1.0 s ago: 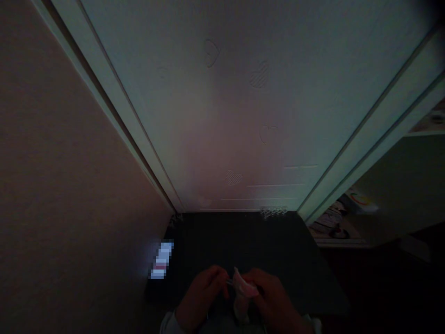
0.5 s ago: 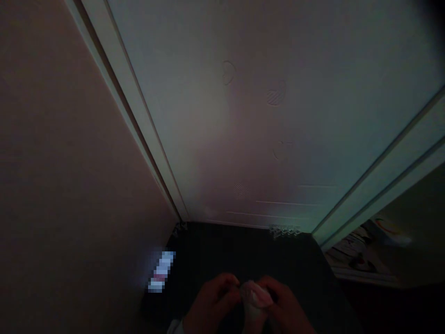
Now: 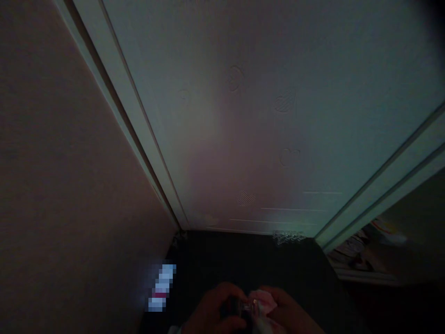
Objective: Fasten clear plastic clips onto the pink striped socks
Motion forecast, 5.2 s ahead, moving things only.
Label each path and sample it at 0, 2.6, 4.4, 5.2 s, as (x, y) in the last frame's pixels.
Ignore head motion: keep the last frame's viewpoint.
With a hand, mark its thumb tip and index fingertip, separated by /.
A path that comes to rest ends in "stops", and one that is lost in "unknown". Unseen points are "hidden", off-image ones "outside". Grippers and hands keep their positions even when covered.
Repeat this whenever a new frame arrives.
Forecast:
pink and white striped sock: (261, 308) (226, 286) (241, 283) (234, 274)
clear plastic clip: (243, 308) hidden (218, 277) (220, 297)
left hand: (242, 328)/(245, 305) (218, 278)/(215, 294) (210, 274)/(212, 279) (221, 306)/(224, 293)
right hand: (252, 312)/(254, 312) (229, 295)/(220, 294) (241, 281)/(236, 275) (228, 294)/(225, 287)

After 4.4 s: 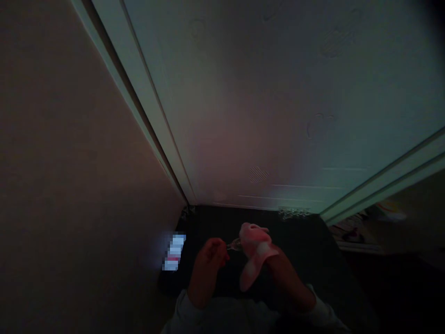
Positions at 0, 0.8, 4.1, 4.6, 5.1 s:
pink and white striped sock: (255, 250) (250, 243) (262, 257) (259, 260) (256, 262)
clear plastic clip: (233, 246) (236, 263) (246, 257) (245, 257) (239, 255)
left hand: (226, 243)/(226, 247) (238, 270)/(240, 259) (235, 256)/(238, 264) (240, 260)/(240, 255) (240, 259)/(237, 243)
right hand: (256, 249)/(250, 243) (245, 261)/(243, 254) (257, 263)/(254, 265) unknown

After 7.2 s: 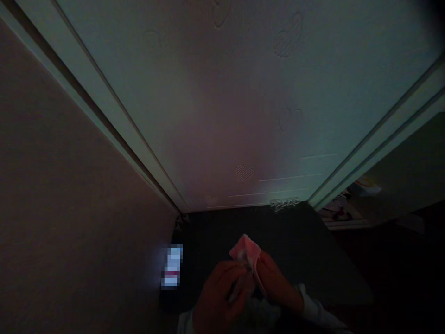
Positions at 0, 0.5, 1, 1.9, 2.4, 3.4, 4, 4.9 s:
pink and white striped sock: (248, 256) (246, 257) (245, 255) (242, 273) (241, 274) (242, 256) stops
clear plastic clip: (236, 284) (237, 280) (236, 273) hidden hidden (238, 280) (234, 274) (232, 272)
left hand: (239, 288)/(248, 274) (236, 285)/(242, 270) (236, 282)/(236, 265) (231, 266)/(228, 258) (232, 266)/(227, 259) (242, 285)/(247, 272) (239, 282)/(238, 269) (233, 276)/(232, 263)
right hand: (249, 250)/(236, 255) (242, 248)/(237, 257) (245, 246)/(239, 247) (240, 263)/(236, 276) (239, 262)/(232, 272) (240, 249)/(238, 264) (242, 247)/(239, 261) (241, 252)/(239, 265)

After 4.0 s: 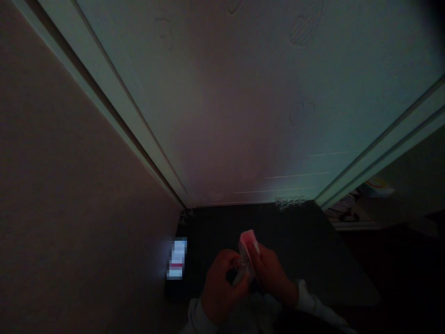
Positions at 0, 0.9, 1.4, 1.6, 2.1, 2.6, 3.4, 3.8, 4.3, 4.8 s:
pink and white striped sock: (249, 252) (249, 251) (244, 257) (243, 260) (245, 259) (249, 256) (248, 250) (255, 259) (253, 257) (246, 246)
clear plastic clip: (239, 267) (237, 265) (232, 260) hidden hidden hidden (234, 259) (238, 260) (234, 265) (233, 255)
left hand: (244, 276)/(243, 263) (238, 269)/(237, 257) (228, 256)/(230, 252) (233, 260)/(230, 250) (228, 255)/(225, 243) (230, 261)/(233, 252) (234, 264)/(230, 252) (239, 267)/(235, 255) (236, 271)/(239, 257) (230, 257)/(229, 249)
right hand: (247, 242)/(244, 256) (246, 247)/(244, 259) (250, 248)/(238, 262) (241, 260)/(232, 271) (241, 261)/(234, 255) (244, 262)/(241, 245) (245, 260)/(243, 251) (250, 259)/(242, 263) (251, 247)/(244, 254) (243, 256)/(237, 247)

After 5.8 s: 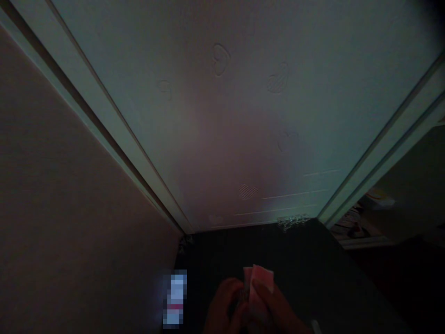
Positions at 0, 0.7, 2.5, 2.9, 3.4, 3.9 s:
left hand: (243, 303)/(246, 287) (240, 304)/(241, 288) (242, 292)/(241, 289) (256, 306)/(254, 301) (256, 320)/(254, 307) (251, 316)/(251, 305)
right hand: (256, 279)/(247, 278) (255, 284)/(247, 282) (255, 282)/(246, 279) (253, 289)/(249, 273) stops

